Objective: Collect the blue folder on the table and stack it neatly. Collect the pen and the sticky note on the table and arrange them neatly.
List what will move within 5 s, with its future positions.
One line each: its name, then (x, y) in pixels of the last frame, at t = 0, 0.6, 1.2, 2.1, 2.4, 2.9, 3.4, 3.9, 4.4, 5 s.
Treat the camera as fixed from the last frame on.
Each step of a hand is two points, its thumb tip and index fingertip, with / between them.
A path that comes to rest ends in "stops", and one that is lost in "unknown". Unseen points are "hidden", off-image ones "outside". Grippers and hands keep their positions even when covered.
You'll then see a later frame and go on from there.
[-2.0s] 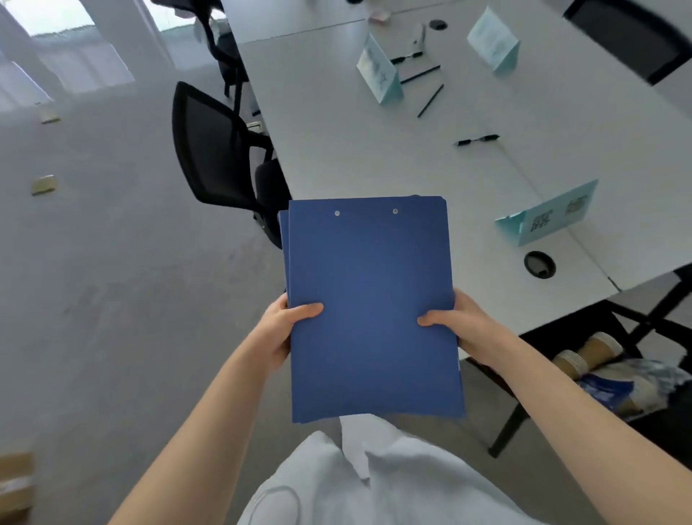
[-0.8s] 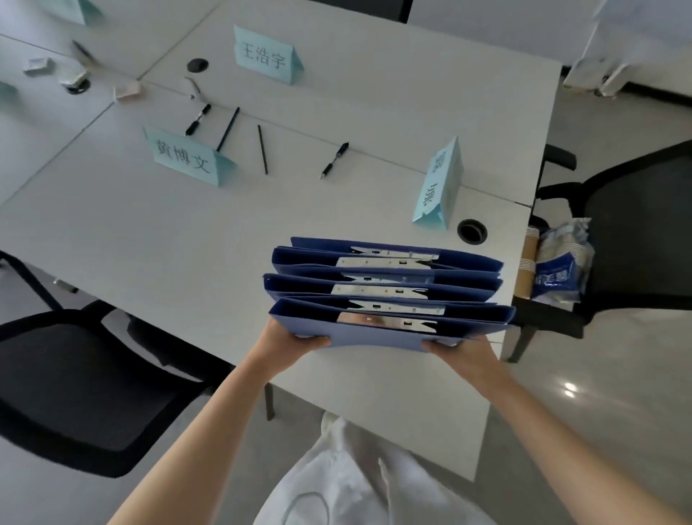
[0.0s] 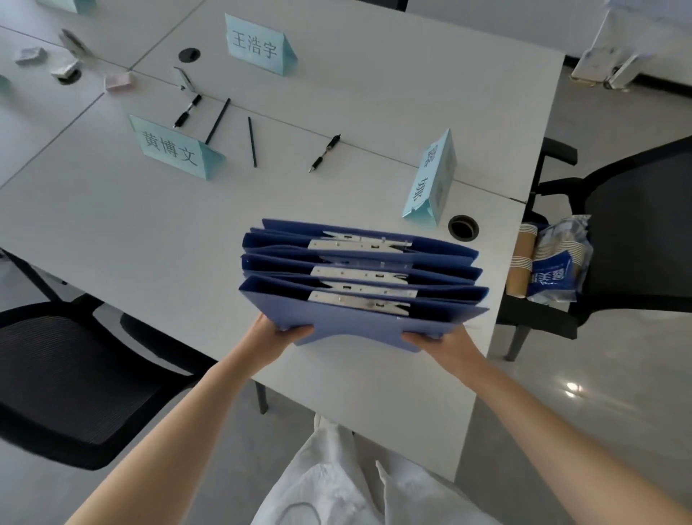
stack of blue folders: (363, 284) (348, 298) (351, 319) (351, 319) (360, 304) stops
black click pen: (324, 153) (324, 153) (324, 153) (324, 153) (324, 153) (324, 153) (324, 153) (324, 155) (279, 130) (221, 112)
dark teal pencil: (252, 142) (252, 142) (252, 142) (252, 142) (252, 142) (252, 142) (252, 142) (254, 129) (232, 89) (194, 104)
left hand: (310, 328)/(305, 292) (293, 309)/(302, 291) (299, 312)/(303, 301) (295, 301)/(278, 298) (274, 288)/(269, 284) (249, 211)/(253, 211) (242, 136)/(247, 132) (246, 145)/(246, 135) (214, 94)/(215, 94) (182, 113)/(179, 112)
right hand: (405, 337)/(414, 304) (381, 325)/(389, 309) (368, 333)/(379, 331) (386, 331)/(400, 338) (403, 304)/(421, 299) (334, 205)/(340, 200) (320, 151)/(319, 159) (323, 150)/(333, 151) (271, 121)/(273, 130) (213, 115)/(227, 121)

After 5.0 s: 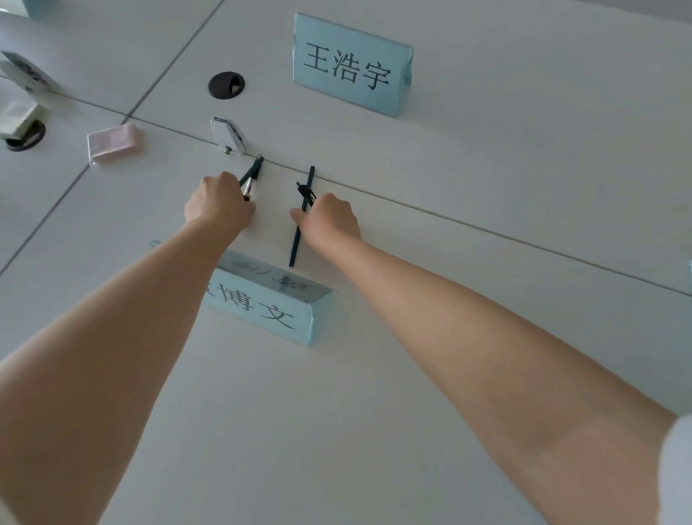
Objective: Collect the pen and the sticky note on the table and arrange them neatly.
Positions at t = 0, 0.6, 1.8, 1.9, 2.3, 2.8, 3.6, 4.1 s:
black click pen: (308, 199) (380, 202) outside outside hidden outside outside outside
dark teal pencil: (248, 175) (263, 132) outside outside outside outside outside outside
black click pen: (249, 188) (267, 135) hidden hidden hidden hidden outside outside
dark teal pencil: (302, 217) (373, 209) outside outside hidden outside outside outside
left hand: (237, 202)/(231, 200) (260, 173)/(246, 179) unknown
right hand: (299, 208)/(316, 211) (371, 216)/(385, 216) outside outside unknown

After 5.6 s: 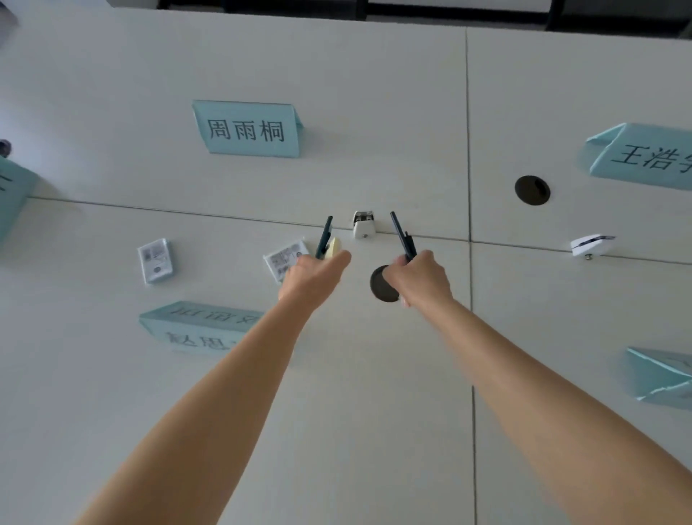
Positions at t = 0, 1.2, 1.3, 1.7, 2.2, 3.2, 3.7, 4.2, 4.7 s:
black click pen: (411, 249) (281, 255) (288, 257) (300, 255) (436, 470) outside outside outside outside
dark teal pencil: (324, 238) (159, 235) (151, 230) (137, 194) (252, 435) outside outside outside outside
black click pen: (325, 244) (152, 238) (144, 233) (128, 194) (242, 436) outside outside outside outside
dark teal pencil: (401, 236) (272, 259) (278, 260) (287, 248) (419, 440) outside outside outside outside
yellow sticky note pack: (333, 249) (171, 252) (164, 248) (157, 214) (277, 448) outside outside outside outside
pink sticky note pack: (402, 284) (286, 268) (291, 270) (291, 270) (416, 487) outside outside outside outside
pale green sticky note pack: (285, 261) (281, 272) (286, 273) (289, 284) (405, 493) outside outside outside outside
pale blue sticky note pack: (156, 261) (141, 246) (139, 245) (149, 208) (265, 448) hidden hidden hidden hidden
left hand: (343, 257)/(334, 278) (173, 261)/(138, 259) (171, 259)/(134, 255) (164, 230)/(137, 225) (293, 477)/(259, 460) outside outside outside outside
right hand: (398, 265)/(407, 271) (297, 274)/(297, 246) (297, 279)/(305, 250) (283, 272)/(314, 282) (401, 483)/outside outside unknown

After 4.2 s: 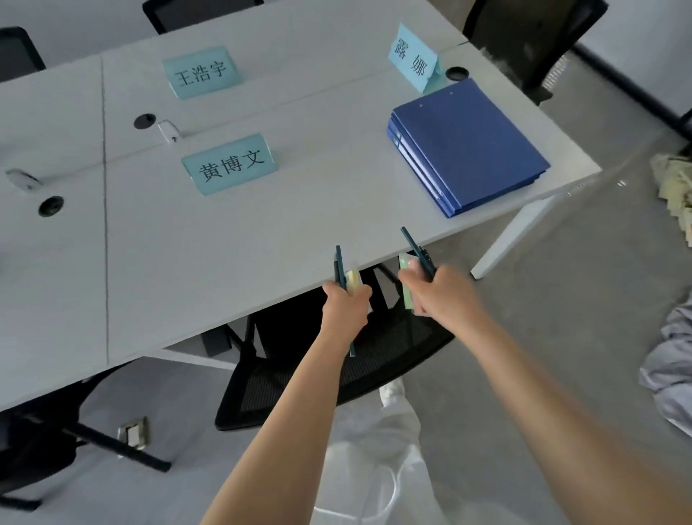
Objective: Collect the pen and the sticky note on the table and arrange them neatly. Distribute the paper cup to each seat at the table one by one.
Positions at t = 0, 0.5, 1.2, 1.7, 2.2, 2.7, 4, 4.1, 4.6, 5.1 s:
black click pen: (428, 265) (422, 181) (393, 176) (400, 175) (414, 175) (425, 176) hidden hidden hidden hidden
dark teal pencil: (341, 271) (360, 195) (357, 188) (348, 181) (390, 179) (411, 172) hidden hidden hidden hidden
black click pen: (336, 272) (357, 197) (352, 190) (349, 178) (381, 168) (415, 168) hidden hidden hidden hidden
dark teal pencil: (417, 251) (412, 177) (384, 176) (392, 171) (407, 175) (423, 177) (423, 177) (423, 177) hidden hidden
yellow sticky note pack: (355, 283) (372, 210) (370, 204) stops
pink sticky note pack: (416, 276) (415, 192) (387, 185) (393, 188) stops
pale green sticky note pack: (407, 281) (409, 197) (381, 183) (386, 190) hidden hidden hidden hidden hidden hidden
left hand: (364, 287)/(345, 289) (382, 211)/(362, 212) (383, 194)/(355, 202) (359, 192)/(356, 195) (393, 183)/(391, 180) (414, 172)/(403, 174) (591, 80)/(593, 75) (582, 71)/(581, 67) (546, 42)/(528, 46) (503, 52)/(477, 60)
right hand: (402, 269)/(417, 298) (409, 189)/(422, 202) (381, 181)/(402, 187) (399, 176)/(408, 179) (419, 169)/(417, 166) (444, 146)/(445, 141) (625, 59)/(621, 61) (610, 49)/(607, 53) (558, 20)/(549, 27) (499, 35)/(491, 40)

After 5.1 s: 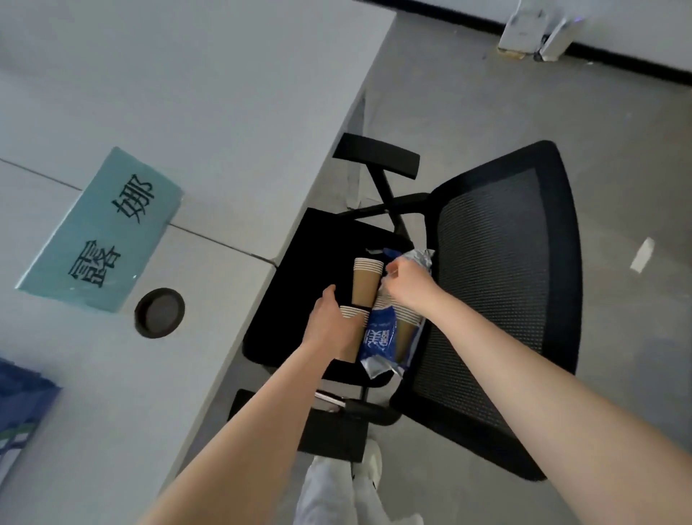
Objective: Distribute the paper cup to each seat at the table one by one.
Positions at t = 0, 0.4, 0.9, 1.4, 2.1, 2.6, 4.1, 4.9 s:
stack of brown paper cups: (367, 281) (367, 281) (366, 284) (365, 255) (205, 485) (32, 464) outside hidden
brown paper cup: hidden hidden hidden hidden (202, 468) (58, 404) (174, 202) hidden
left hand: (361, 314)/(328, 281) (365, 285)/(340, 264) (372, 283)/(348, 271) (380, 260)/(351, 232) (277, 493)/(203, 423) (109, 458)/(27, 388) (20, 445)/outside unknown
right hand: (384, 278)/(387, 268) (377, 255)/(376, 256) (376, 260)/(376, 269) (373, 232)/(369, 234) (195, 489)/(212, 446) outside/(152, 353) (169, 338)/(172, 308) unknown

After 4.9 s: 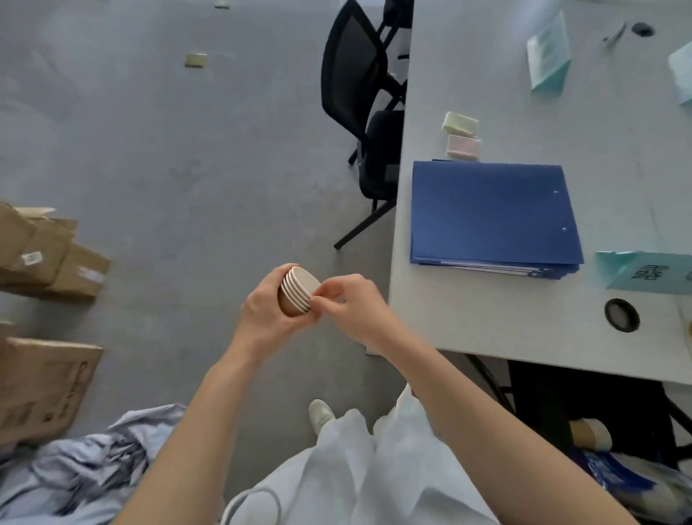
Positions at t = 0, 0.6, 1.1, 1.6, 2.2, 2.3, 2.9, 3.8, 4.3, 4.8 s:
stack of brown paper cups: (298, 291) (263, 160) (277, 47) outside outside outside outside outside outside outside
brown paper cup: (306, 284) (286, 158) (308, 51) outside (493, 51) (495, 56) (494, 65) (494, 65) hidden hidden
left hand: (323, 311)/(302, 271) (283, 172)/(273, 144) (289, 59)/(289, 38) outside outside outside outside outside outside outside
right hand: (314, 300)/(309, 303) (286, 140)/(298, 168) (307, 6)/(330, 41) outside (479, 22)/(503, 41) (480, 31)/(503, 48) (433, 7)/(430, 9) outside outside outside

